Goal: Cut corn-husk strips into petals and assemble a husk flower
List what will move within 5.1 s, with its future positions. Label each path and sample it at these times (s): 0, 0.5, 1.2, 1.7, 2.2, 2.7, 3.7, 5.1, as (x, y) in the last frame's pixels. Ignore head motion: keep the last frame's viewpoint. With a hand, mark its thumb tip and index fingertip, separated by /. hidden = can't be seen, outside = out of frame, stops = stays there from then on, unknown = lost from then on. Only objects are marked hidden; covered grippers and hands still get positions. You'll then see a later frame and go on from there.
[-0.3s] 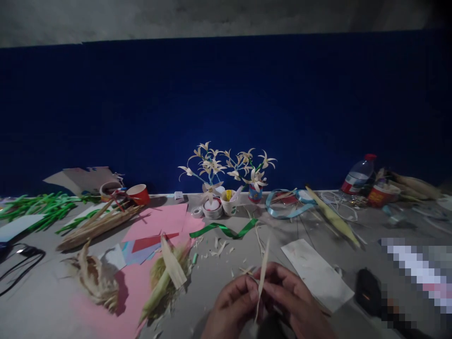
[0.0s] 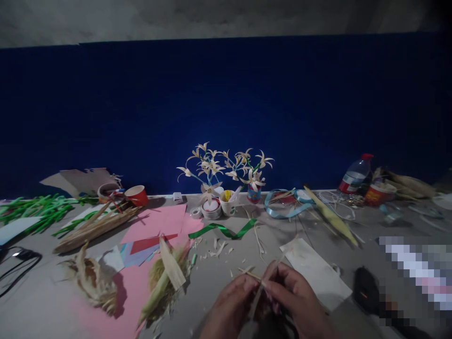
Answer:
narrow corn-husk strip: (260, 290) (293, 292) (305, 297) (304, 294) (319, 282) (272, 257) (286, 279) (271, 284)
thin wooden stick: hidden hidden hidden hidden hidden (281, 288) (272, 292) (310, 276)
left hand: (256, 283)/(262, 301) (256, 291)/(252, 304) (257, 282)/(260, 297) (259, 281)/(267, 294) (261, 281)/(261, 294) (241, 268)/(244, 279) (251, 281)/(262, 274) (252, 286)/(245, 297)
right hand: (263, 278)/(266, 289) (258, 286)/(260, 302) (269, 281)/(272, 297) (268, 279)/(272, 296) (273, 269)/(276, 285) (288, 289)/(276, 290) (268, 275)/(265, 289) (303, 274)/(305, 300)

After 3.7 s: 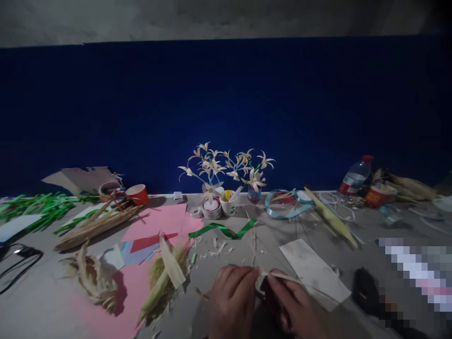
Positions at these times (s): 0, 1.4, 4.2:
narrow corn-husk strip: (286, 279) (271, 283) (249, 290)
thin wooden stick: (272, 292) (310, 276) hidden
left hand: (251, 281)/(262, 273) (252, 285)/(245, 296) (242, 286)/(238, 299)
right hand: (268, 275)/(265, 289) (304, 273)/(305, 300) unknown

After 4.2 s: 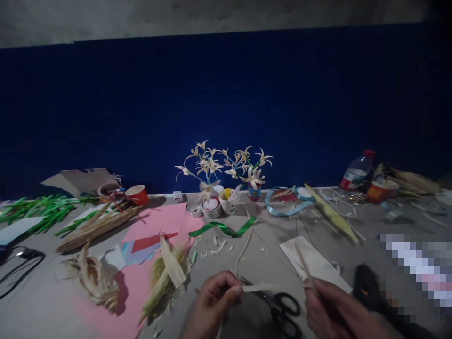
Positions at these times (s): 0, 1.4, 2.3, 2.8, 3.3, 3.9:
narrow corn-husk strip: (249, 288) (217, 265) (248, 275) (235, 284) (254, 281) (239, 289)
left hand: (242, 285)/(238, 298) (223, 277)/(228, 273) (245, 269)/(246, 271) (238, 283)/(246, 287) (248, 280)/(248, 267) (255, 287)/(249, 295)

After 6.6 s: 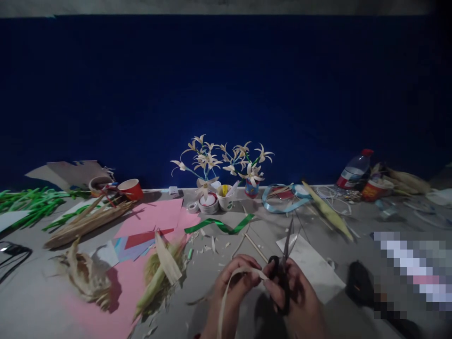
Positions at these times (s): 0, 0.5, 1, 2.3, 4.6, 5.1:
narrow corn-husk strip: (234, 274) (246, 295) (251, 290) (250, 289) (245, 274) (246, 277)
black-handled scissors: (284, 262) (273, 268) (262, 289) (271, 292) hidden hidden
left hand: (257, 272)/(256, 281) (258, 276)/(251, 287) (251, 262)/(245, 271) (256, 265)/(251, 275) (252, 265)/(247, 274) (250, 269)/(244, 277)
right hand: (265, 278)/(272, 270) (261, 291)/(270, 276) (261, 299)/(260, 296) (261, 300)/(279, 312) unknown

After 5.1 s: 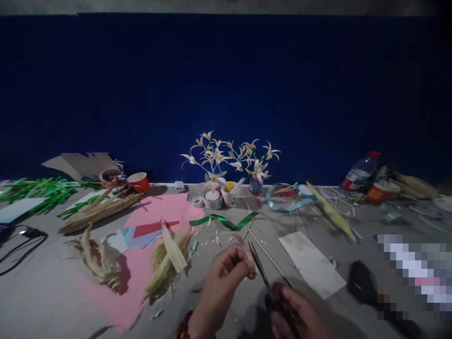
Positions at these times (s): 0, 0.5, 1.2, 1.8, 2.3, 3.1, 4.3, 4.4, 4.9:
narrow corn-husk strip: (251, 266) (252, 266) (254, 264) (256, 266) (255, 268) (253, 273) (266, 278) (264, 276) (260, 272)
black-handled scissors: hidden (269, 291) (270, 289) (271, 291) (273, 289) (276, 285) (291, 257) (292, 258) (285, 265)
left hand: (255, 260)/(249, 267) (259, 271)/(252, 275) (260, 268)/(254, 273) (260, 271)/(254, 275) (259, 273)/(253, 276) (256, 277)/(250, 279) (267, 282)/(259, 290) (263, 277)/(257, 286) (262, 269)/(258, 278)

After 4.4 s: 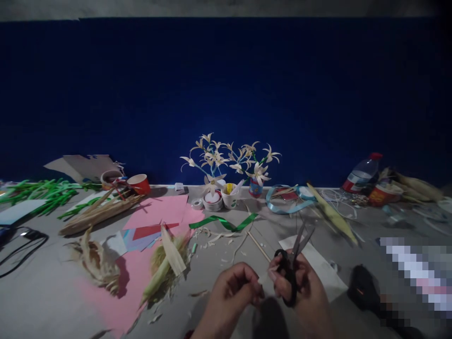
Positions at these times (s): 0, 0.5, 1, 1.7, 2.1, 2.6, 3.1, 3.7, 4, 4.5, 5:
narrow corn-husk strip: (263, 281) (259, 276) (255, 273) (256, 274) (256, 274) (254, 273) (248, 273) (247, 268) (251, 269) (257, 275) (255, 276)
black-handled scissors: (292, 262) (285, 272) (265, 286) (264, 288) (265, 290) (275, 284) (269, 293) (269, 303) stops
left hand: (262, 281)/(256, 291) (261, 273)/(257, 282) (252, 264)/(248, 273) (254, 266)/(248, 271) (254, 267)/(248, 272) (251, 265)/(247, 275) (245, 265)/(241, 273) (245, 261)/(240, 269) (250, 264)/(245, 272) (254, 276)/(249, 282) (253, 276)/(253, 282)
right hand: (267, 270)/(274, 264) (259, 278)/(268, 272) (263, 304)/(269, 298) (260, 322)/(272, 314) (265, 321)/(276, 317) (270, 297)/(285, 304) (291, 307)/(276, 286) (295, 302)/(280, 294) (263, 279)/(251, 282) (256, 263)/(264, 275) (256, 276)/(259, 281)

